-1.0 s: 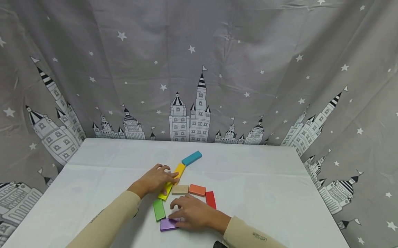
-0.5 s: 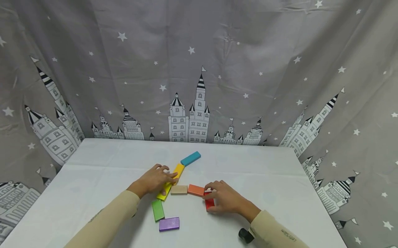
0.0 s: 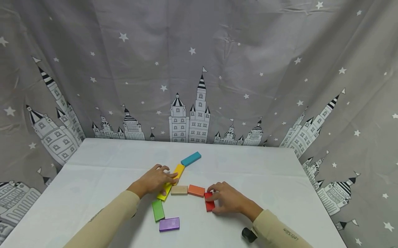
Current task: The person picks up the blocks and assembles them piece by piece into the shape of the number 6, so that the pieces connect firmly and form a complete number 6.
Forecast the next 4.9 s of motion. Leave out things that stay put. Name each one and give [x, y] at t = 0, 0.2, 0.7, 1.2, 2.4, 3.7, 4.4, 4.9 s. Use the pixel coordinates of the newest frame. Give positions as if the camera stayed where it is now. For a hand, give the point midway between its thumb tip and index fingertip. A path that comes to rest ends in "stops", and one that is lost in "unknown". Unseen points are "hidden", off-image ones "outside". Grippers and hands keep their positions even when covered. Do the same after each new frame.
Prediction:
red block: [210, 202] [209, 203] [204, 210] [194, 212] [187, 217] stops
right hand: [200, 205] [200, 206] [193, 214] [183, 218] [176, 221] [188, 194] [184, 198] [185, 198]

